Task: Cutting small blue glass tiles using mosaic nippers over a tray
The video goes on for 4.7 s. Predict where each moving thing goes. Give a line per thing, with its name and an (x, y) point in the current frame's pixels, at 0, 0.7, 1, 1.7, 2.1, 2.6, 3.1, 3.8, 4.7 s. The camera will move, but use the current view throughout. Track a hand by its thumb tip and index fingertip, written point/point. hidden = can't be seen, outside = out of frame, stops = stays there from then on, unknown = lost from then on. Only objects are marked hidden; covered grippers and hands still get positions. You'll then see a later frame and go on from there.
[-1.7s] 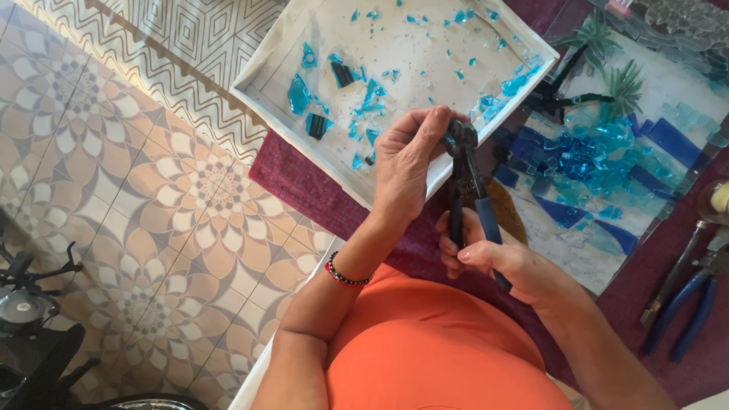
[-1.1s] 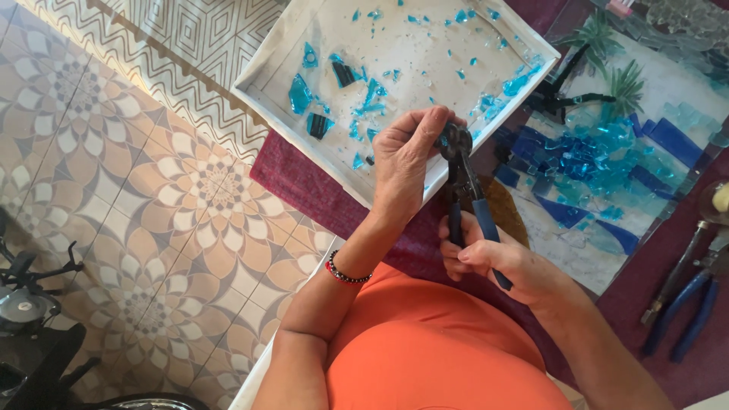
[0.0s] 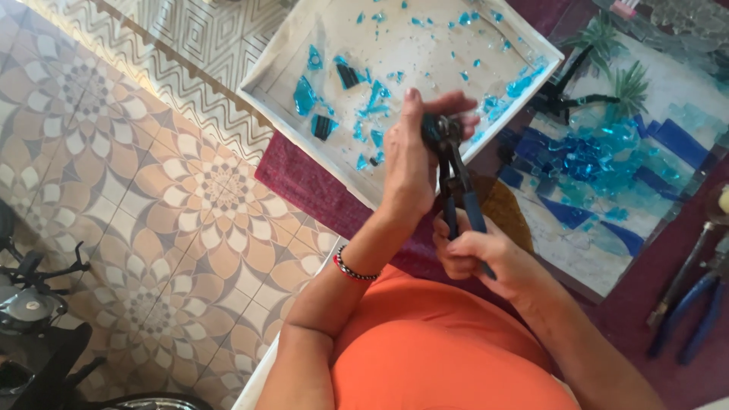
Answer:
blue-handled wheeled mosaic nippers: (453, 182) (489, 158) (486, 159) (494, 159) (487, 164) (475, 171) (468, 173) (461, 172) (460, 173)
small blue glass piece: hidden (401, 117) (410, 112) (433, 100) (441, 109) (451, 114) (443, 116) (437, 120) (435, 119)
left hand: (408, 90)/(461, 92) (427, 116)/(413, 78) (424, 108)/(433, 84) (437, 103)/(431, 67) (444, 118)/(438, 94) (450, 126)/(446, 107) (439, 123)/(438, 106) (435, 126)/(433, 111) (432, 125)/(431, 111)
right hand: (449, 249)/(443, 233) (488, 222)/(462, 210) (486, 229)/(452, 208) (489, 229)/(457, 206) (478, 236)/(452, 213) (465, 242)/(443, 219) (464, 246)/(439, 221) (454, 235)/(441, 219) (453, 237)/(440, 222)

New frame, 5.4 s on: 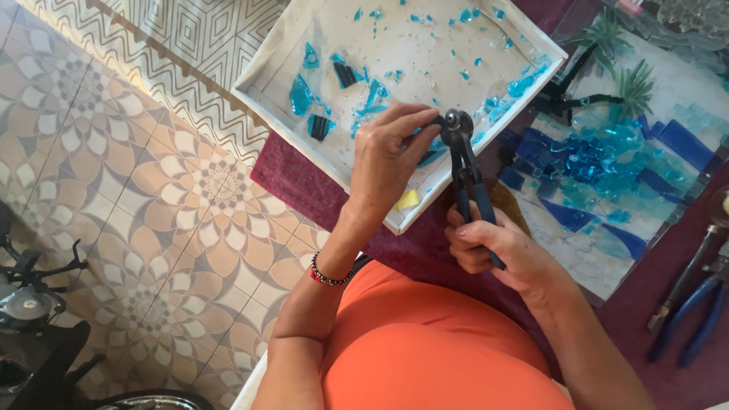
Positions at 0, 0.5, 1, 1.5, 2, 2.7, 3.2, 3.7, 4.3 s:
blue-handled wheeled mosaic nippers: (467, 175) (483, 172) (477, 176) (473, 181) (473, 180) (468, 182) (468, 189) (464, 192) (459, 192)
left hand: (435, 126)/(437, 110) (438, 124)/(442, 100) (443, 131)/(439, 104) (451, 131)/(447, 111) (447, 132)/(447, 113) (415, 102)/(462, 89) (434, 99)/(484, 115) (429, 103)/(478, 119) (422, 104)/(469, 120)
right hand: (460, 234)/(455, 225) (474, 237)/(462, 219) (466, 239)/(452, 219) (464, 249)/(440, 221) (467, 253)/(448, 232) (452, 256)/(443, 238) (447, 234)/(441, 251) (440, 237)/(440, 249) (436, 238)/(439, 247)

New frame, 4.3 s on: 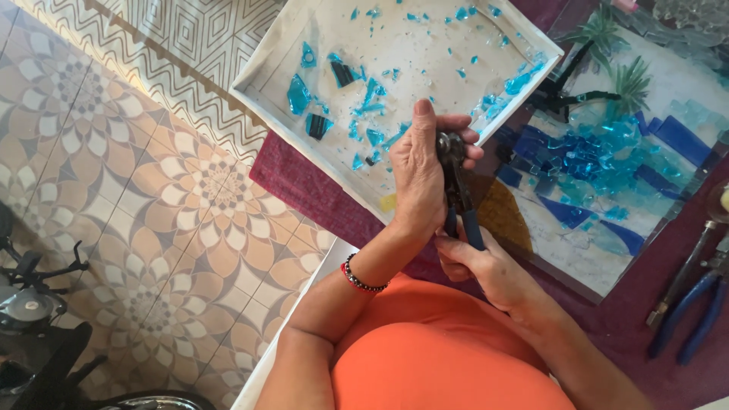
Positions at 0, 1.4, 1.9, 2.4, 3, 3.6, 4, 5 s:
blue-handled wheeled mosaic nippers: (457, 192) (500, 94) (562, 102) (629, 176) (504, 149) (505, 161) (510, 152) (511, 148)
left hand: (419, 105)/(466, 120) (366, 119)/(429, 74) (428, 134)/(425, 101) (459, 124)/(445, 93) (311, 132)/(312, 117) (368, 124)/(381, 115) (378, 117)/(380, 110) (296, 101)/(283, 81)
right hand: (435, 239)/(438, 248) (428, 149)/(467, 139) (476, 152)/(503, 140) (583, 158)/(593, 154) (443, 181)/(454, 168) (446, 189)/(463, 171) (448, 189)/(463, 171) (453, 190)/(462, 170)

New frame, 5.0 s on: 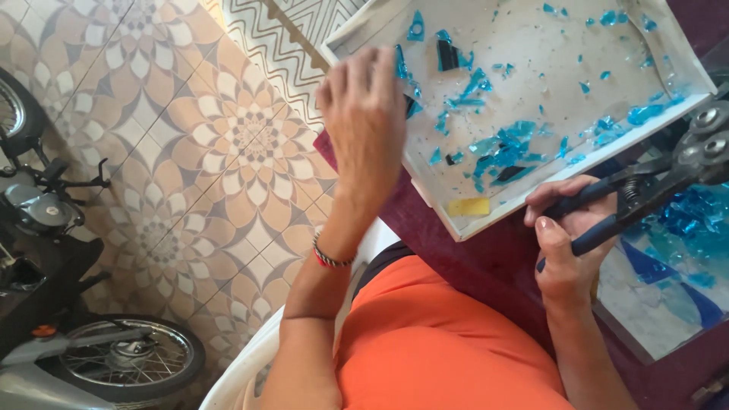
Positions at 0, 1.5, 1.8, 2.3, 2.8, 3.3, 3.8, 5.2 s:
blue-handled wheeled mosaic nippers: (636, 190) (635, 186) (644, 186) (646, 188) (649, 185) (643, 187) (631, 179) (559, 192)
dark striped glass tile: (448, 55) (448, 55) (448, 55) (448, 55) (460, 59) (475, 64) (510, 88) (539, 106)
large turquoise glass shard: (400, 64) (510, 124) hidden hidden hidden hidden hidden hidden
left hand: (390, 76)/(387, 51) (510, 121)/(513, 105) (495, 142)/(511, 132) (452, 75)/(450, 55) (441, 58)/(443, 62) (486, 68)/(497, 50) (518, 108)/(514, 60) (544, 129)/(550, 103)
right hand: (547, 217)/(564, 198) (540, 217)/(560, 194) (548, 219)/(565, 195) (551, 221)/(565, 197) (552, 219)/(567, 196) (551, 222)/(563, 197) (541, 217)/(559, 190) (532, 267)/(510, 231)

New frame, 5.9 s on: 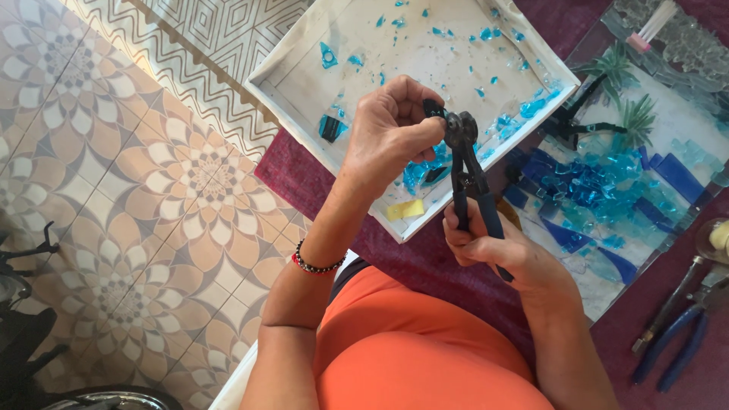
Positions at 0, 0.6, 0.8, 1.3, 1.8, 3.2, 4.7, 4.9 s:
blue-handled wheeled mosaic nippers: (468, 181) (465, 182) (461, 182) (457, 180) (455, 183) (524, 157) (504, 161) (502, 162)
dark striped glass tile: (434, 109) (444, 117) hidden hidden hidden (411, 112) hidden hidden
left hand: (440, 126)/(442, 105) (423, 86)/(476, 80) (432, 88)/(478, 86) (423, 89)/(469, 102) (421, 91)/(469, 103) (443, 116)/(421, 81) (452, 101)/(458, 97) (462, 110)/(462, 99)
right hand: (462, 254)/(443, 226) (450, 248)/(445, 233) (438, 235)/(443, 234) (441, 250)/(425, 226) (445, 255)/(427, 229) (497, 229)/(488, 206) (479, 236)/(465, 203) (475, 234)/(464, 202)

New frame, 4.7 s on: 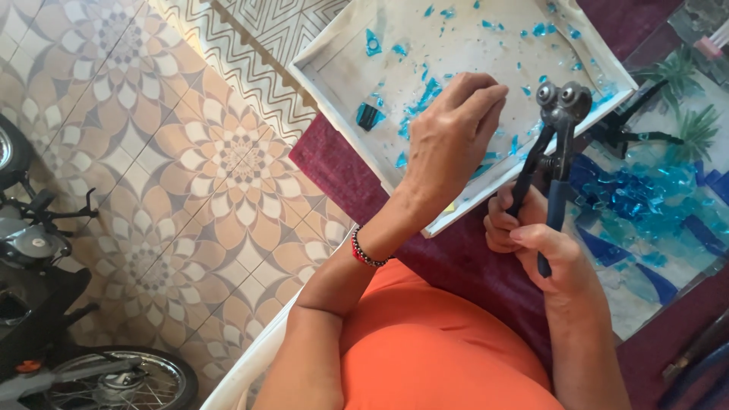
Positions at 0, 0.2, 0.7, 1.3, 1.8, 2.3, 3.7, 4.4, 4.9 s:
blue-handled wheeled mosaic nippers: (547, 163) (544, 163) (530, 169) (515, 175) (523, 173) (512, 178) (498, 179) stops
tiny turquoise glass chip: hidden hidden (510, 99) (516, 109) (510, 104) (508, 105) (504, 111) stops
left hand: (499, 97)/(505, 93) (508, 106)/(510, 95) (499, 95)/(511, 82) (502, 114)/(509, 102) (501, 113)/(502, 100) (498, 114)/(483, 91) (495, 118)/(493, 106) (494, 122)/(495, 109) (491, 124)/(493, 113)
right hand: (511, 238)/(500, 202) (508, 235)/(498, 202) (501, 246)/(488, 207) (491, 255)/(463, 215) (494, 249)/(470, 209) (484, 253)/(464, 217) (470, 246)/(461, 221) (475, 244)/(459, 222) (477, 242)/(464, 222)

